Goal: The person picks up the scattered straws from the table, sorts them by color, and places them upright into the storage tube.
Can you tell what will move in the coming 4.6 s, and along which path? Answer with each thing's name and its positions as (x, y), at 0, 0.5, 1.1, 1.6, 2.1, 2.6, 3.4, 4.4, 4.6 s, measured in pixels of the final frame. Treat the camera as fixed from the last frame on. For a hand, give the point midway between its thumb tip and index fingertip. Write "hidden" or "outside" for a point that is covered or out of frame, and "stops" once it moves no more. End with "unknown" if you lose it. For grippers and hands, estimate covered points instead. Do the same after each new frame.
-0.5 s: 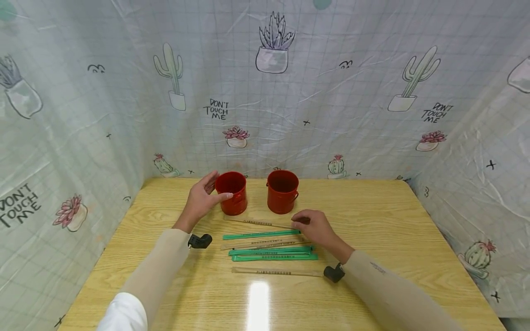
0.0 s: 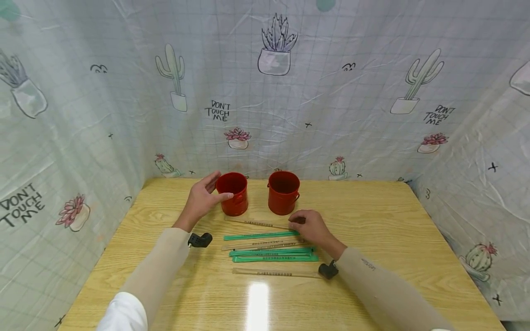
tan paper-wrapped straw: (262, 224) (261, 224) (262, 224) (265, 225) (268, 222) (264, 205) (244, 160) (241, 164) (245, 171)
right hand: (287, 224) (286, 225) (286, 228) (289, 233) (293, 234) (281, 226) (251, 192) (237, 188) (241, 185)

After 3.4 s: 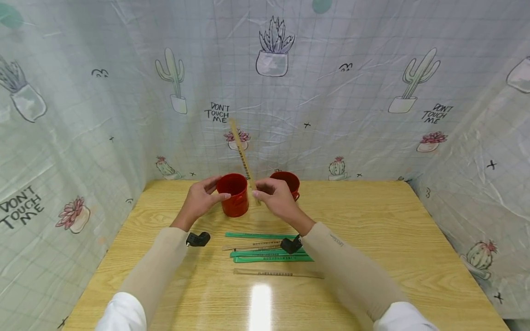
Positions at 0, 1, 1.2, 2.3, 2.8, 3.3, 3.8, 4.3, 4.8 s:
tan paper-wrapped straw: (243, 160) (241, 165) (245, 171) (233, 175) stops
tan paper-wrapped straw: (266, 244) (266, 244) (266, 244) (266, 244) (266, 244) (266, 242) (265, 245) (265, 241) (274, 220)
right hand: (250, 192) (236, 188) (241, 185) (291, 230) (294, 239) (287, 241) (289, 246) (287, 244) (287, 233)

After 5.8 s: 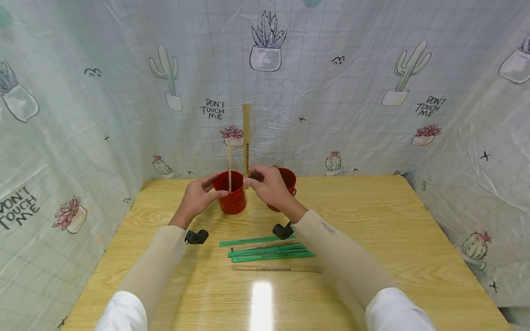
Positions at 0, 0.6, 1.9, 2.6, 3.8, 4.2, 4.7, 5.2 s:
tan paper-wrapped straw: (246, 150) (240, 146) (234, 172) stops
tan paper-wrapped straw: (270, 246) (270, 246) (270, 246) (270, 246) (273, 242) (272, 244) (268, 216) (255, 189)
green paper-wrapped straw: (258, 241) (258, 241) (258, 241) (258, 241) (262, 231) stops
right hand: (243, 181) (237, 174) (260, 214) (287, 236) (290, 245) (290, 244) (283, 226) (265, 203)

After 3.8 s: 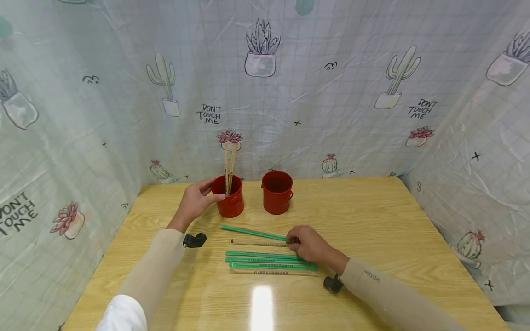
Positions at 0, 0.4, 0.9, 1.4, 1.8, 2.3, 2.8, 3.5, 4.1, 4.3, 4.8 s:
tan paper-wrapped straw: (270, 245) (269, 246) (264, 218) (251, 191) (241, 158) (241, 149) (239, 158) (235, 175) stops
right hand: (286, 246) (287, 246) (280, 228) (261, 205) (246, 183) (234, 173) (233, 178) (238, 180) (260, 219) (271, 239) (293, 275)

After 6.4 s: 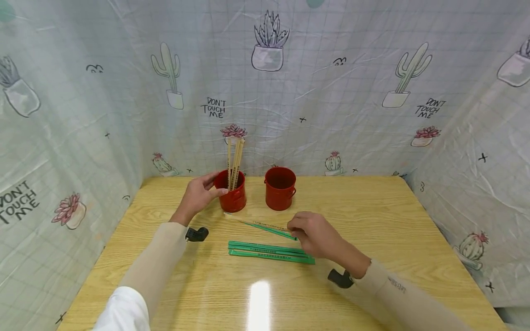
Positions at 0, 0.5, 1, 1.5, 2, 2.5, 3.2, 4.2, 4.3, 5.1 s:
tan paper-wrapped straw: (268, 226) (265, 175) (255, 145) (242, 153) (242, 170) stops
left hand: (222, 180) (221, 180) (222, 180) (221, 179) (221, 180) (221, 180) (230, 174) (270, 181) (272, 180) (270, 177)
right hand: (288, 234) (264, 203) (246, 174) (234, 177) (240, 185) (254, 203) (281, 238) (288, 235) stops

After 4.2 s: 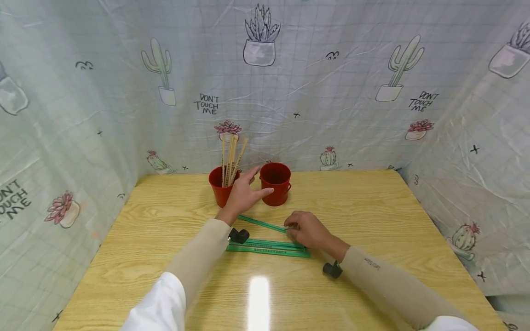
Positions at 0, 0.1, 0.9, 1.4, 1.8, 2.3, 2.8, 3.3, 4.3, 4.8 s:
green paper-wrapped straw: (258, 222) (259, 222) (258, 223) (258, 223) (262, 230) (270, 235) (295, 200) (287, 164) (276, 142) (278, 165)
right hand: (284, 230) (283, 229) (280, 231) (280, 231) (285, 234) (299, 230) (306, 207) (288, 190) (276, 170) (276, 176)

